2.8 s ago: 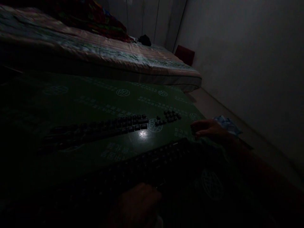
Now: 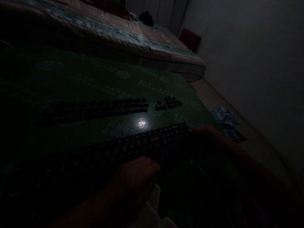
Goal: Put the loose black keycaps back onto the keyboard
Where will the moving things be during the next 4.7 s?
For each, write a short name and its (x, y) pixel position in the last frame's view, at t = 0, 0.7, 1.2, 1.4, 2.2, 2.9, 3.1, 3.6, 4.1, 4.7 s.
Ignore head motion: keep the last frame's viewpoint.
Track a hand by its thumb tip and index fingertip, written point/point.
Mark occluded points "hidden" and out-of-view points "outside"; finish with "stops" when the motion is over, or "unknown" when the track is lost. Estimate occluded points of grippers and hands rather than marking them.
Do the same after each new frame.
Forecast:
black keycap: hidden hidden hidden hidden hidden hidden hidden (63, 110) outside hidden
left hand: (149, 177)/(157, 183) (148, 177)/(159, 180) (151, 175)/(159, 177) (151, 175)/(159, 176) outside/(61, 226) outside outside outside outside unknown
right hand: (193, 141)/(188, 138) (193, 143)/(187, 136) (200, 140)/(193, 132) (195, 143)/(190, 137) (198, 161)/(194, 152) (61, 122)/(62, 124) (64, 113)/(62, 112) (66, 112)/(72, 113) outside outside

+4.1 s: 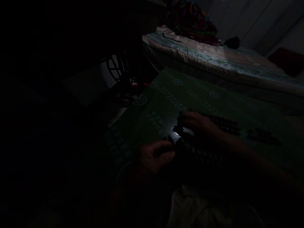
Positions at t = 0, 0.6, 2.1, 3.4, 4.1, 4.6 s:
left hand: (174, 154)/(174, 149) (181, 166)/(170, 177) (176, 164)/(182, 164) (177, 165)/(182, 165) stops
right hand: (177, 130)/(177, 130) (191, 172)/(181, 162) (191, 163)/(183, 161) (191, 168)/(182, 163) (190, 168)/(183, 162) (193, 170)/(186, 159)

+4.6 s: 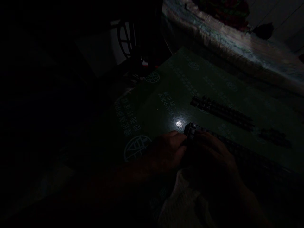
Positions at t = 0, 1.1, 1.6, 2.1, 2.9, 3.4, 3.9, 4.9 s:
black keycap: hidden hidden hidden hidden (205, 95) (203, 94) (207, 92) (204, 130)
left hand: (183, 147)/(187, 147) (184, 147)/(187, 147) (187, 147)/(191, 148) (188, 144)/(189, 147) (187, 142)/(185, 138) (184, 142)/(186, 135) (187, 141)/(187, 136) (193, 146)/(196, 144)
right hand: (200, 152)/(195, 141) (199, 152)/(190, 144) (198, 154)/(191, 147) (195, 156)/(192, 147) (221, 111)/(215, 111) (208, 96)/(204, 97) (209, 95)/(205, 94) (207, 148)/(198, 142)

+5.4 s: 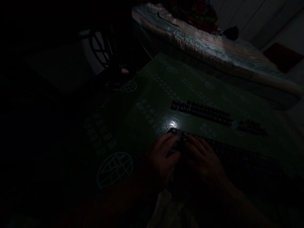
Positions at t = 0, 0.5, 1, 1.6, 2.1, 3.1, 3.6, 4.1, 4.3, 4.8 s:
black keycap: hidden hidden (192, 101) (191, 98) (190, 96) (192, 134) (192, 136) (193, 140) hidden hidden
left hand: (176, 159)/(180, 155) (175, 159)/(180, 154) (178, 162)/(182, 155) (172, 158)/(180, 154) (174, 156)/(179, 152) (179, 163)/(185, 155) (180, 165)/(185, 156) (180, 165)/(187, 157) (181, 166)/(187, 157) (178, 163)/(186, 154)
right hand: (185, 159)/(179, 153) (186, 159)/(180, 154) (184, 166)/(176, 159) (198, 103)/(194, 102) (191, 100)/(189, 101) (188, 152)/(187, 150) (190, 155)/(186, 151) (192, 161)/(187, 155) (195, 161)/(188, 155) (196, 157)/(189, 150)

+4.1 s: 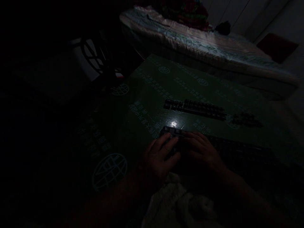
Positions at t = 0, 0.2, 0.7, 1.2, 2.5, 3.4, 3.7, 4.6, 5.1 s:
black keycap: hidden hidden hidden (186, 101) hidden (188, 94) (192, 117) (184, 135) hidden
left hand: (172, 163)/(180, 154) (173, 164)/(180, 154) (171, 161)/(179, 151) (167, 155)/(173, 144) (169, 161)/(179, 153) (169, 160)/(179, 153) (170, 161)/(180, 153) (174, 160)/(183, 151) (184, 159)/(188, 150)
right hand: (183, 157)/(180, 152) (187, 157)/(180, 153) (188, 153)/(180, 147) (190, 153)/(184, 143) (196, 104)/(194, 105) (187, 98)/(186, 97) (196, 126)/(192, 128) (186, 152)/(184, 150) (186, 150)/(185, 148)

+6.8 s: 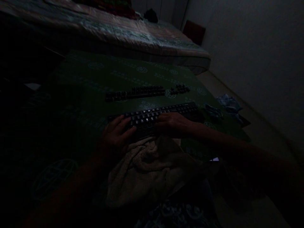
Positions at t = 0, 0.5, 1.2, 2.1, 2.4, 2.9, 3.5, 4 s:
left hand: (129, 136)/(135, 129) (124, 138)/(131, 131) (122, 138)/(131, 132) (123, 137)/(132, 129) (124, 135)/(133, 128) (124, 133)/(133, 127) (130, 128)/(133, 126) (131, 128)/(133, 125)
right hand: (160, 129)/(159, 130) (158, 141)/(156, 141) (140, 159)/(136, 159) (141, 157)/(138, 159) (141, 154)/(140, 156) (139, 156)/(140, 156) stops

